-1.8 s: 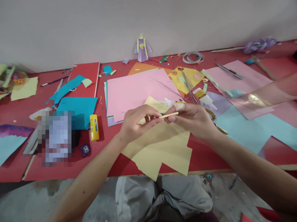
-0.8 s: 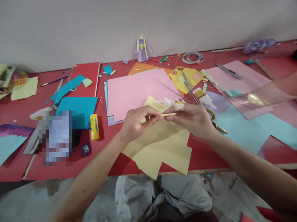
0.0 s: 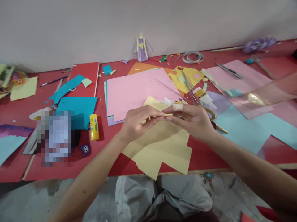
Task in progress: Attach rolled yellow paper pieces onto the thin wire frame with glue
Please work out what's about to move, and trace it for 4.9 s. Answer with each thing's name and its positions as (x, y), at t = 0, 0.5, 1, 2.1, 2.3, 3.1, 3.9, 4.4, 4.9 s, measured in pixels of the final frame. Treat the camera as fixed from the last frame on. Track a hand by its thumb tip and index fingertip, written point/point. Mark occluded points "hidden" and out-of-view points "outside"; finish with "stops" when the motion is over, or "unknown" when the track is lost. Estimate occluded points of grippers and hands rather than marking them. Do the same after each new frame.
rolled yellow paper tube: (163, 115) (161, 114) (164, 113) (161, 114) (165, 113) (161, 108) (164, 108) (168, 105) (167, 106)
left hand: (162, 118)/(165, 116) (162, 117)/(164, 113) (161, 116)/(163, 114) (161, 117)/(163, 113) (160, 115)/(162, 113) (150, 103)/(149, 108) (142, 111)/(139, 113) (141, 96)/(137, 103) (143, 98)/(140, 104)
right hand: (165, 119)/(162, 113) (166, 116)/(163, 113) (167, 115)/(164, 108) (167, 116)/(163, 112) (167, 116)/(165, 104) (169, 109)/(169, 107) (169, 109)/(168, 107) (173, 104)/(171, 103) (172, 105)/(170, 104)

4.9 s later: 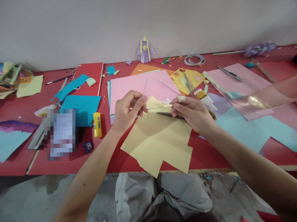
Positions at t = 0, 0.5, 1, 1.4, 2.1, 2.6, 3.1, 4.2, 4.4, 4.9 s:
rolled yellow paper tube: (169, 105) (169, 107) (165, 107) (163, 110) (161, 112) (162, 114) (162, 111) (179, 95) (174, 97) (173, 102)
thin wire frame: (146, 108) (146, 109) (147, 110) (149, 110) (150, 111) (150, 112) (150, 111) (145, 108) (141, 103) (144, 96)
left hand: (146, 97)/(143, 103) (148, 98)/(144, 104) (150, 100)/(146, 105) (152, 101)/(148, 106) (154, 104)/(150, 108) (155, 106)/(152, 110) (153, 104)/(150, 108) (151, 99)/(150, 103) (146, 95)/(146, 98) (141, 91)/(135, 98)
right hand: (174, 105)/(171, 104) (173, 105)/(171, 105) (170, 107)/(168, 106) (167, 112)/(165, 107) (167, 111)/(164, 110) (166, 112)/(164, 116) (168, 110)/(166, 113) (185, 93)/(181, 95) (180, 97)/(178, 96) (175, 102)/(173, 100)

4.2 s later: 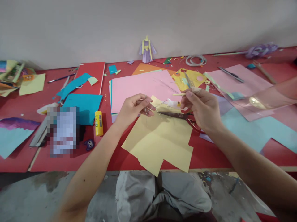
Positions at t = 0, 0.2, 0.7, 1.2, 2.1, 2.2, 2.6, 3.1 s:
rolled yellow paper tube: (180, 94) (176, 97) (174, 101) (173, 102) (173, 103) (173, 102) (174, 102) (169, 106)
thin wire frame: (147, 107) (143, 102) (146, 95) (143, 93) (144, 93) (144, 93) (145, 93) (157, 103)
left hand: (152, 98)/(152, 102) (148, 94)/(148, 97) (143, 90)/(137, 97) (140, 88)/(134, 94) (141, 88)/(135, 94) (140, 89)/(135, 94) (141, 89)/(134, 95) (157, 102)/(148, 106)
right hand: (186, 92)/(183, 95) (181, 97)/(180, 96) (176, 101)/(174, 100) (177, 100)/(175, 103) (177, 100)/(175, 103) (177, 101)/(175, 104) (177, 100)/(175, 101) (174, 106)/(172, 105)

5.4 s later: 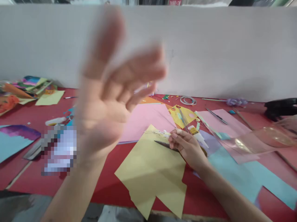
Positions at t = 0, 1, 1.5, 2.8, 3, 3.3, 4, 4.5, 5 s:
rolled yellow paper tube: (169, 136) (162, 141) (162, 143) (178, 133) stops
thin wire frame: (157, 133) (153, 148) (153, 149) (147, 122) (147, 121) (147, 122) (148, 122) (148, 123) (150, 128)
right hand: (172, 134)/(172, 137) (164, 140)/(162, 139) (165, 143)/(162, 142) (177, 134)/(178, 135) stops

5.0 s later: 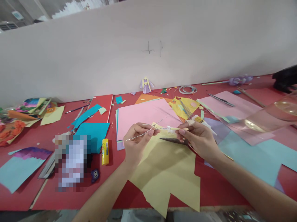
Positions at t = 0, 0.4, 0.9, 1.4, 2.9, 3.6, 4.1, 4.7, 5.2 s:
rolled yellow paper tube: (181, 129) (181, 128) (180, 127) (177, 129) (171, 132) (170, 133) stops
thin wire frame: (151, 128) (151, 128) (153, 129) (152, 129) (156, 128) (157, 129) (157, 130) (152, 126) (152, 126)
left hand: (152, 131)/(148, 134) (152, 130)/(148, 134) (153, 132)/(150, 135) (153, 131)/(150, 135) (161, 130)/(161, 130) (163, 133)/(164, 133) (164, 134)/(165, 132) (160, 129)/(160, 132) (160, 130)/(161, 133)
right hand: (179, 129)/(180, 130) (178, 129)/(179, 130) (180, 127)/(181, 128) (179, 126)/(180, 133) (171, 132)/(175, 138) (170, 135)/(174, 141) (169, 138)/(170, 140) (174, 140)/(170, 145) (176, 137)/(171, 144)

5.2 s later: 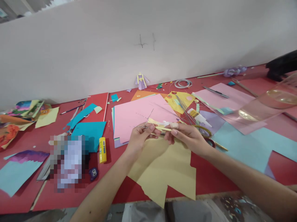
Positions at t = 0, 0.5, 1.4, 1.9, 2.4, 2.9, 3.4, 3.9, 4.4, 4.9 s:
right hand: (170, 131)/(167, 138) (169, 131)/(162, 129) (170, 132)/(164, 129) (167, 126)/(166, 128) (168, 127)/(168, 130) (168, 127)/(168, 130) (166, 130)/(165, 126) (167, 130)/(166, 132) (166, 131)/(164, 130) (166, 130)/(165, 132)

